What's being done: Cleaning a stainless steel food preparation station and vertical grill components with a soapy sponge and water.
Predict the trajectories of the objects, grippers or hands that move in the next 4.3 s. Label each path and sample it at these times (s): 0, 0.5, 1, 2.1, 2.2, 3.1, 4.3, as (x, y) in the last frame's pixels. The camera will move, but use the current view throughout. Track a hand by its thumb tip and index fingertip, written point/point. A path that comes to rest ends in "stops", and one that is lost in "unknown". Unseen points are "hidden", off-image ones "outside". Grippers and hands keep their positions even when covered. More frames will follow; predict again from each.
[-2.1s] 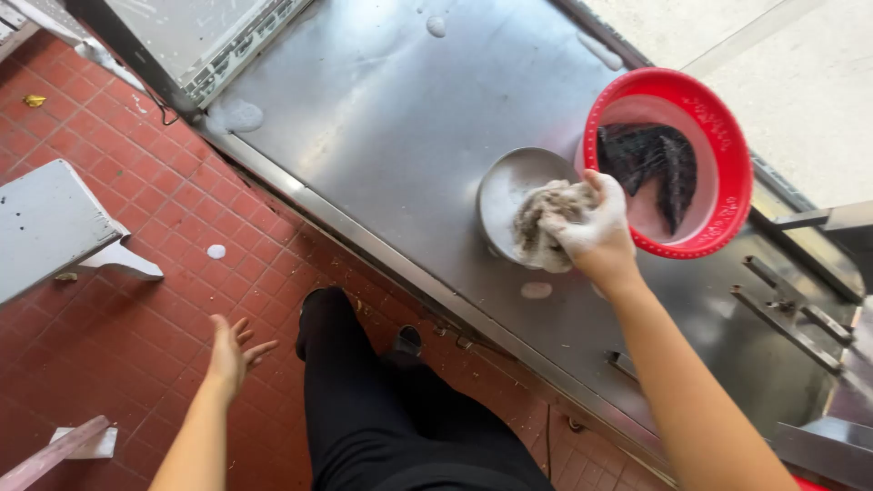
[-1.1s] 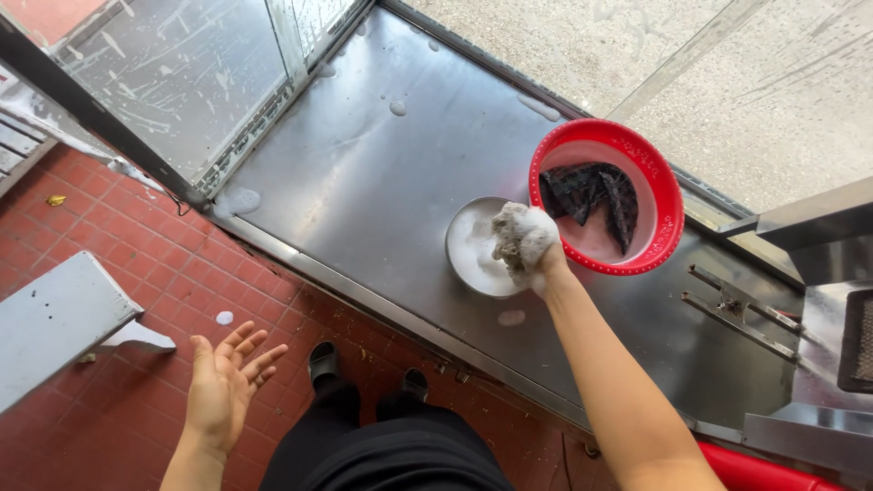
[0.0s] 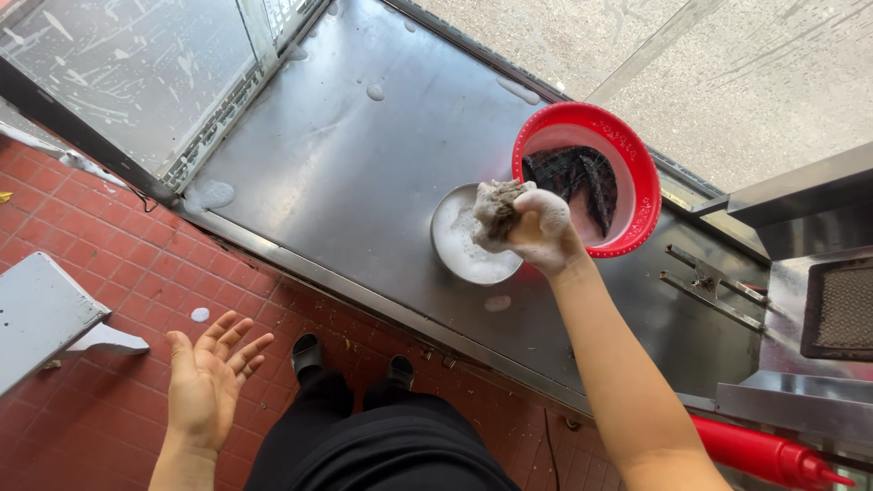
soapy grey scrubbing sponge: (502, 214) (513, 207) (508, 224) (529, 228) (516, 231) (468, 231) (452, 2)
left hand: (167, 331)/(238, 314) (169, 329)/(239, 313) (172, 326)/(239, 308) (172, 315)/(242, 296) (178, 314)/(247, 295) (100, 217)/(197, 200) unknown
right hand: (516, 204)/(487, 185) (530, 187)/(500, 186) (512, 199)/(509, 196) (580, 195)/(520, 181) (567, 199)/(508, 179) (501, 199)/(452, 196) outside

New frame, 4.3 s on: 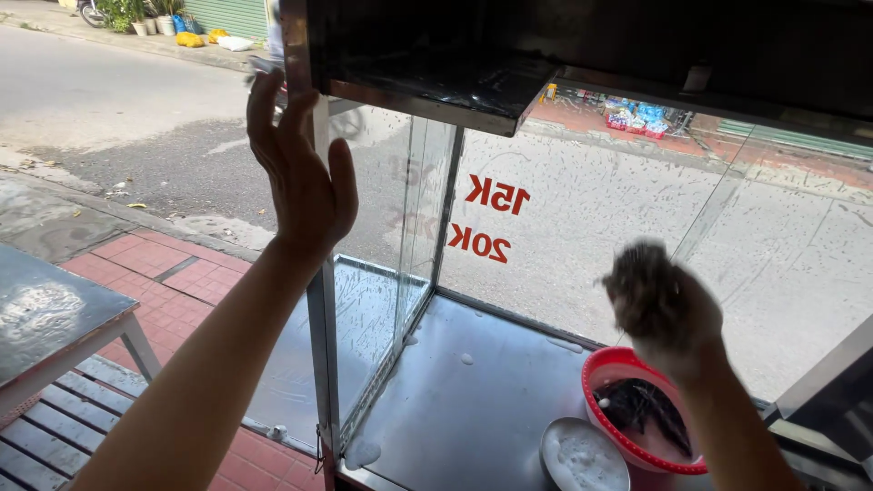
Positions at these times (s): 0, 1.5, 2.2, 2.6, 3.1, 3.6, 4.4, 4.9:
soapy grey scrubbing sponge: (644, 289) (533, 125) (550, 67) (554, 62) (562, 74) (543, 23) (468, 39) (382, 29)
left hand: (343, 133)/(314, 94) (293, 121)/(290, 98) (498, 190)/(512, 169) (465, 196)/(480, 169) (426, 164)/(430, 157) (420, 139)/(415, 126) outside outside
right hand: (667, 266)/(639, 258) (548, 87)/(546, 73) (562, 47)/(549, 53) (567, 37)/(560, 40) (586, 55)/(584, 38) outside (462, 50)/(456, 24) (403, 55)/(363, 10)

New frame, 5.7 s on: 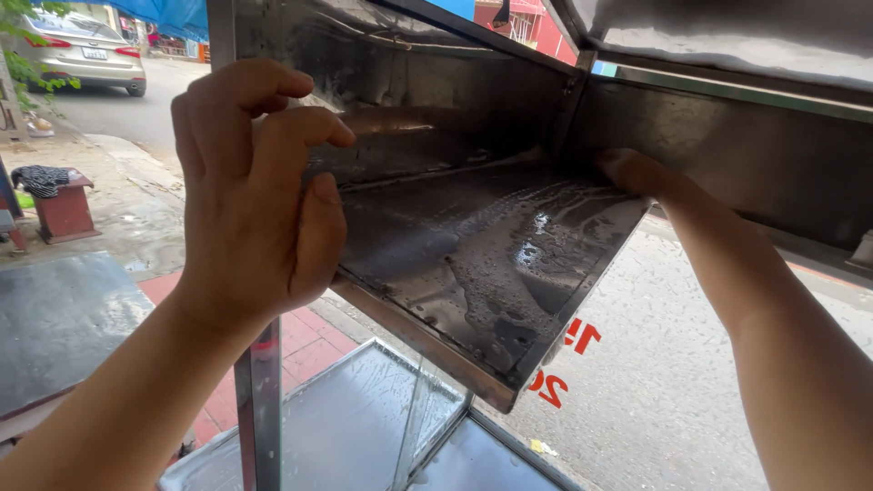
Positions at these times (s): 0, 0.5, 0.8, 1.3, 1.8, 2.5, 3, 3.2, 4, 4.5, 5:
soapy grey scrubbing sponge: (597, 168) (575, 165) (502, 231) outside outside outside outside outside outside outside outside
left hand: (325, 179)/(335, 132) (315, 161)/(305, 119) (329, 196)/(317, 156) (124, 474)/(134, 414) outside outside outside outside outside outside outside
right hand: (602, 165)/(597, 167) (571, 167)/(559, 163) (530, 239)/(512, 212) outside/(518, 464) outside outside outside outside outside outside outside

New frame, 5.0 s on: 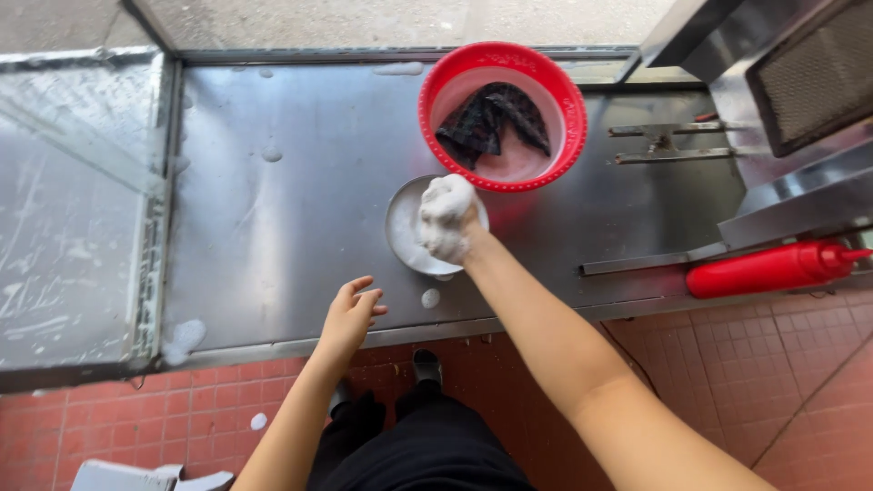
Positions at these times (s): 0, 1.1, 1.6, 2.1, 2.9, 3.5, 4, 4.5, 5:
soapy grey scrubbing sponge: (445, 213) (615, 237) (641, 203) (573, 208) (682, 105) (677, 118) (678, 106) (690, 116) (689, 102)
small round metal bowl: (434, 226) (533, 229) (567, 219) stops
left hand: (371, 292)/(368, 276) (508, 257)/(501, 233) (540, 243)/(520, 229) (385, 227)/(364, 209) (391, 245)/(368, 195) (394, 240)/(372, 190) (393, 244)/(371, 195) stops
right hand: (438, 184)/(441, 189) (641, 228)/(607, 206) (664, 188)/(629, 182) (568, 225)/(561, 199) (668, 93)/(665, 96) (672, 118)/(673, 110) (662, 108)/(668, 99) (681, 116)/(674, 112) (678, 101)/(666, 104)

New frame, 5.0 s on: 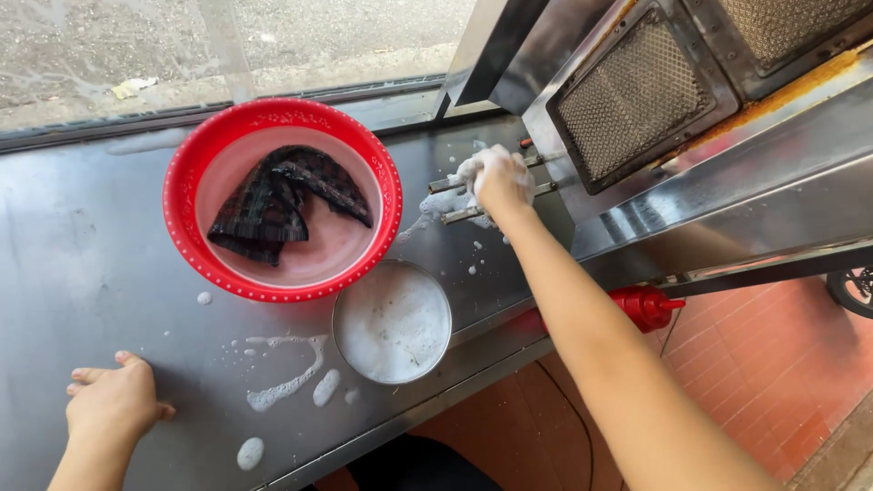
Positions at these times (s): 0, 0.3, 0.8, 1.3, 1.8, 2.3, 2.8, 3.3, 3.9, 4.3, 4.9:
soapy grey scrubbing sponge: (488, 173) (495, 173) (499, 178) (491, 176) (480, 186) (450, 187) (455, 195) (464, 191) (457, 193) (438, 196) (463, 202)
right hand: (477, 173)/(467, 176) (488, 168)/(478, 164) (486, 167)/(477, 171) (480, 173)/(472, 166) (482, 174)/(466, 183) (443, 182)/(425, 184) (452, 183)/(439, 172) (442, 185)/(441, 181) (442, 194)/(438, 181) (433, 198)/(428, 197) (468, 165)/(489, 151)

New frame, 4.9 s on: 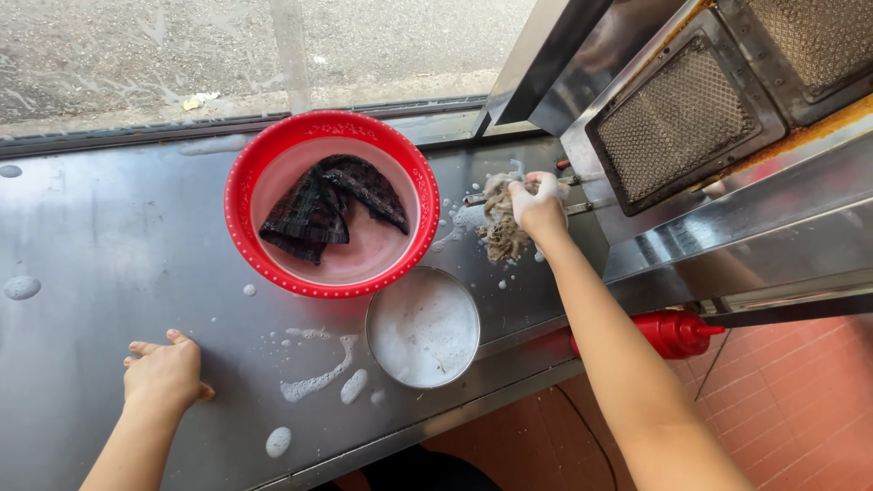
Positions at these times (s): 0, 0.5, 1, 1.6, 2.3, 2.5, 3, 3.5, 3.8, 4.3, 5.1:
soapy grey scrubbing sponge: (506, 218) (486, 211) (525, 244) (491, 252) (534, 206) (529, 216) (525, 245) (536, 212) (534, 213) (531, 212) (543, 210)
right hand: (515, 183)/(535, 170) (468, 211)/(460, 202) (534, 226)/(540, 208) (494, 239)/(486, 229) (524, 195)/(524, 189) (517, 212)/(518, 202) (528, 232)/(524, 219) (520, 210)/(518, 197) (533, 229)/(517, 207) (525, 204)/(527, 191) (538, 188)/(549, 171)

